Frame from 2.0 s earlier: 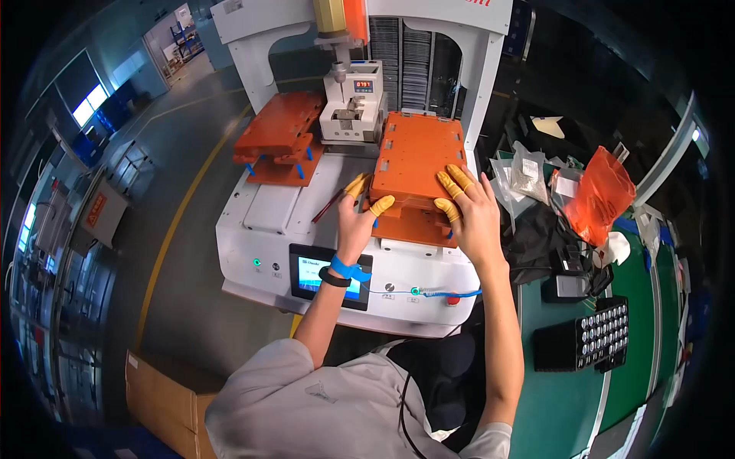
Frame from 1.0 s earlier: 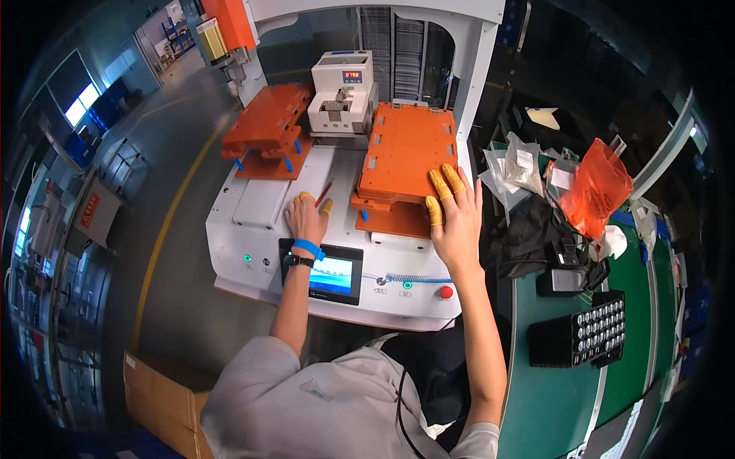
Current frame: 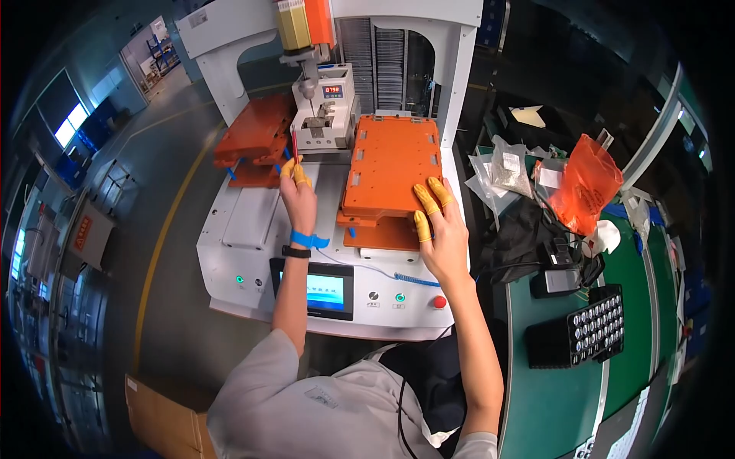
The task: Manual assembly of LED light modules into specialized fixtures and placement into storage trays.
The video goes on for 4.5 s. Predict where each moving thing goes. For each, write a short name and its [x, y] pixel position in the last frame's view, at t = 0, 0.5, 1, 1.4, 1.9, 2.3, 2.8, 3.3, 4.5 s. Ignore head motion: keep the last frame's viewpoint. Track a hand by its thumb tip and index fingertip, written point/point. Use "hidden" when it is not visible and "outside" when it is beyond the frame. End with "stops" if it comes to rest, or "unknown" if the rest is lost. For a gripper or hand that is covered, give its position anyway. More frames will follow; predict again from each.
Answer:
red screwdriver: [296, 153] [323, 157] [324, 176] [373, 224] [382, 241] [385, 250] [391, 254] [316, 219] [300, 211]
left hand: [299, 176]/[301, 159] [317, 191]/[328, 167] [318, 201]/[329, 191] [351, 233]/[360, 229] [358, 248]/[366, 243] [358, 256]/[365, 252] [372, 261]/[383, 258] [320, 237]/[330, 224] [304, 227]/[307, 217]
right hand: [419, 214]/[421, 191] [419, 214]/[420, 189] [418, 214]/[419, 190] [400, 220]/[409, 195] [412, 225]/[418, 217] [412, 235]/[419, 233] [445, 228]/[439, 228] [445, 231]/[433, 231] [432, 243]/[413, 238]

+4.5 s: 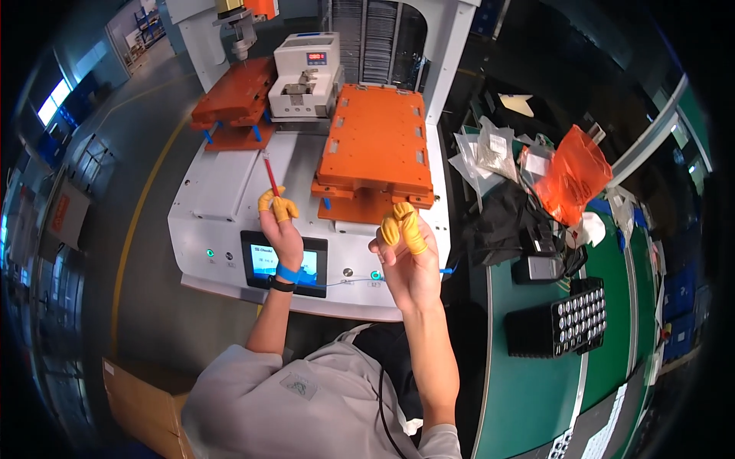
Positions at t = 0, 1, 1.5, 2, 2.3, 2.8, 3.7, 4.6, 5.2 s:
red screwdriver: [272, 181] [290, 188] [269, 203] [301, 181] [290, 191] hidden hidden hidden hidden
left hand: [276, 199]/[280, 188] [295, 214]/[286, 201] [286, 208]/[281, 201] [294, 204]/[285, 193] [297, 201]/[290, 197] [298, 204]/[293, 203] [303, 203]/[299, 197] stops
right hand: [413, 218]/[392, 212] [373, 82]/[373, 98] [363, 144]/[373, 154] [361, 139]/[370, 156] [357, 139]/[369, 155] [361, 137]/[373, 155] [368, 145]/[372, 158] stops

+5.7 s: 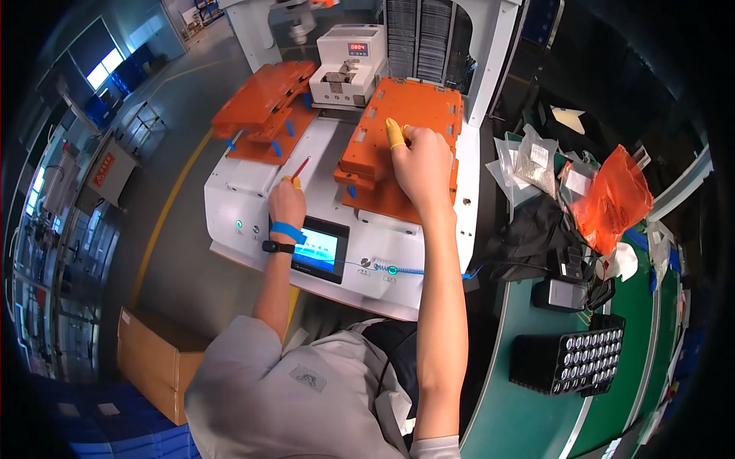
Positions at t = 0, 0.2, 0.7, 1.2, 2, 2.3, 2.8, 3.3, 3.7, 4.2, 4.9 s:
red screwdriver: [297, 172] [295, 182] [319, 184] stops
left hand: [295, 185]/[291, 185] [294, 192]/[288, 201] [318, 201]/[313, 206] [322, 198]/[314, 204] [328, 199]/[318, 205] [327, 198]/[317, 204] stops

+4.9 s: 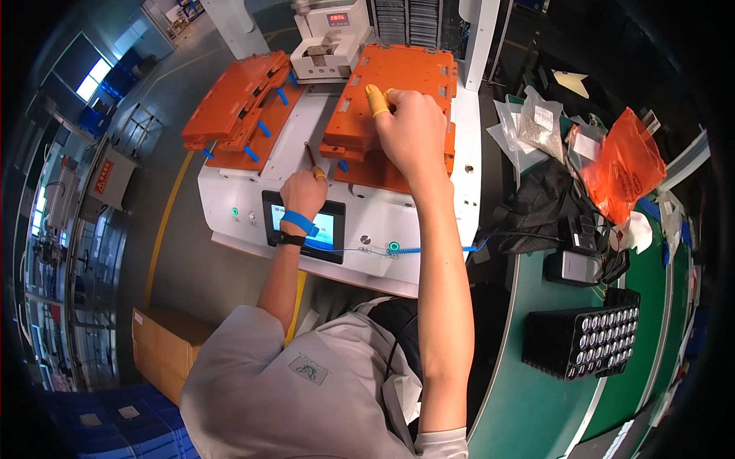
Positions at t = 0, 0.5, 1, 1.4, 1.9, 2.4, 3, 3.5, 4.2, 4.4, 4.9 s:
red screwdriver: [312, 162] [298, 119] [296, 127] [295, 133] [304, 137] [296, 159] [304, 177] [301, 172] [320, 155] [328, 154] [324, 147]
left hand: [316, 174]/[309, 181] [308, 127]/[301, 133] [312, 133]/[306, 141] [309, 145]/[304, 151] [306, 153]/[302, 159] [303, 170]/[298, 165] [311, 181]/[304, 175] [299, 182]/[293, 177] [318, 182]/[312, 174] [322, 180]/[316, 175] [318, 174]/[313, 167]
right hand: [370, 93]/[384, 115] [377, 109]/[380, 113] [376, 111]/[381, 117] [377, 110]/[383, 115] [377, 111]/[383, 114] [376, 103]/[387, 117] [321, 145]/[317, 143] [318, 146]/[314, 141] [362, 0]/[368, 10] outside [380, 68]/[382, 59]

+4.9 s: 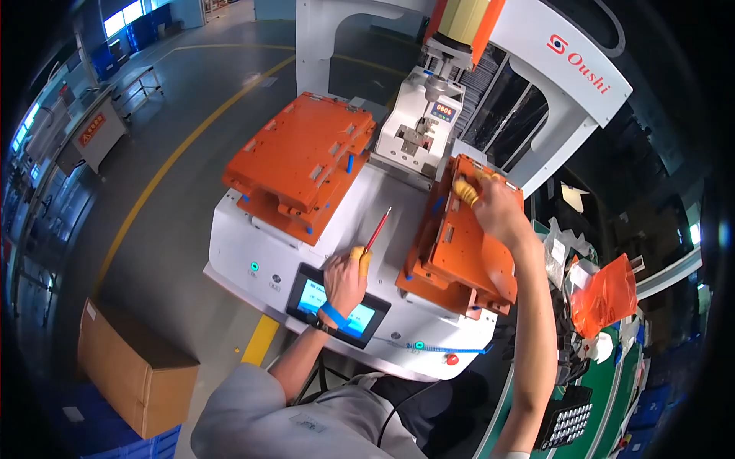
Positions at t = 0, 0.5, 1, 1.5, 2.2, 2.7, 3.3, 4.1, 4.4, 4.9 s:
red screwdriver: [376, 234] [379, 237] [378, 231] [355, 309] [308, 351] [307, 357] [318, 368] [299, 347] [295, 347] [293, 343]
left hand: [363, 259]/[358, 250] [363, 258]/[361, 252] [361, 244]/[358, 238] [359, 329]/[356, 312] [327, 330]/[331, 322] [273, 318]/[283, 311] [263, 289]/[271, 281] [269, 297]/[274, 293] [271, 300]/[277, 295] [270, 301]/[279, 295]
right hand: [471, 192]/[469, 178] [451, 286]/[486, 252] [402, 346]/[410, 332] [362, 329]/[366, 315] [315, 354]/[319, 345] [316, 358]/[318, 346] [329, 363]/[322, 345] [314, 348]/[316, 339] [310, 344]/[312, 334] [305, 338]/[308, 328]

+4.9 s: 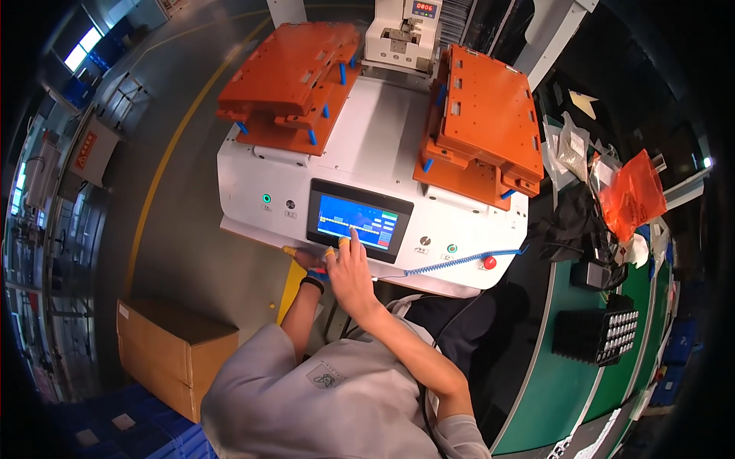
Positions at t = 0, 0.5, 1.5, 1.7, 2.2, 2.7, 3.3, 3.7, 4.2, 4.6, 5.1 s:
red screwdriver: [319, 271] [319, 273] [331, 267] [331, 268] [337, 248] [341, 222] [329, 230] [371, 174] [372, 144] stops
left hand: [295, 242]/[303, 235] [292, 243]/[303, 234] [291, 243]/[304, 231] [290, 242]/[305, 228] [290, 239]/[306, 226] [291, 235]/[306, 222] [285, 240]/[303, 223] [283, 243]/[287, 232] [284, 247]/[295, 235] [278, 246]/[287, 235] [289, 242]/[298, 237]
right hand: [330, 262]/[333, 252] [331, 264]/[333, 255] [348, 263]/[346, 244] [346, 264]/[344, 244] [346, 252]/[351, 241] [346, 234]/[346, 217] [340, 246]/[337, 225] [361, 189]/[365, 171] [367, 166]/[383, 148] [390, 192]/[403, 155] [491, 157]/[505, 117]

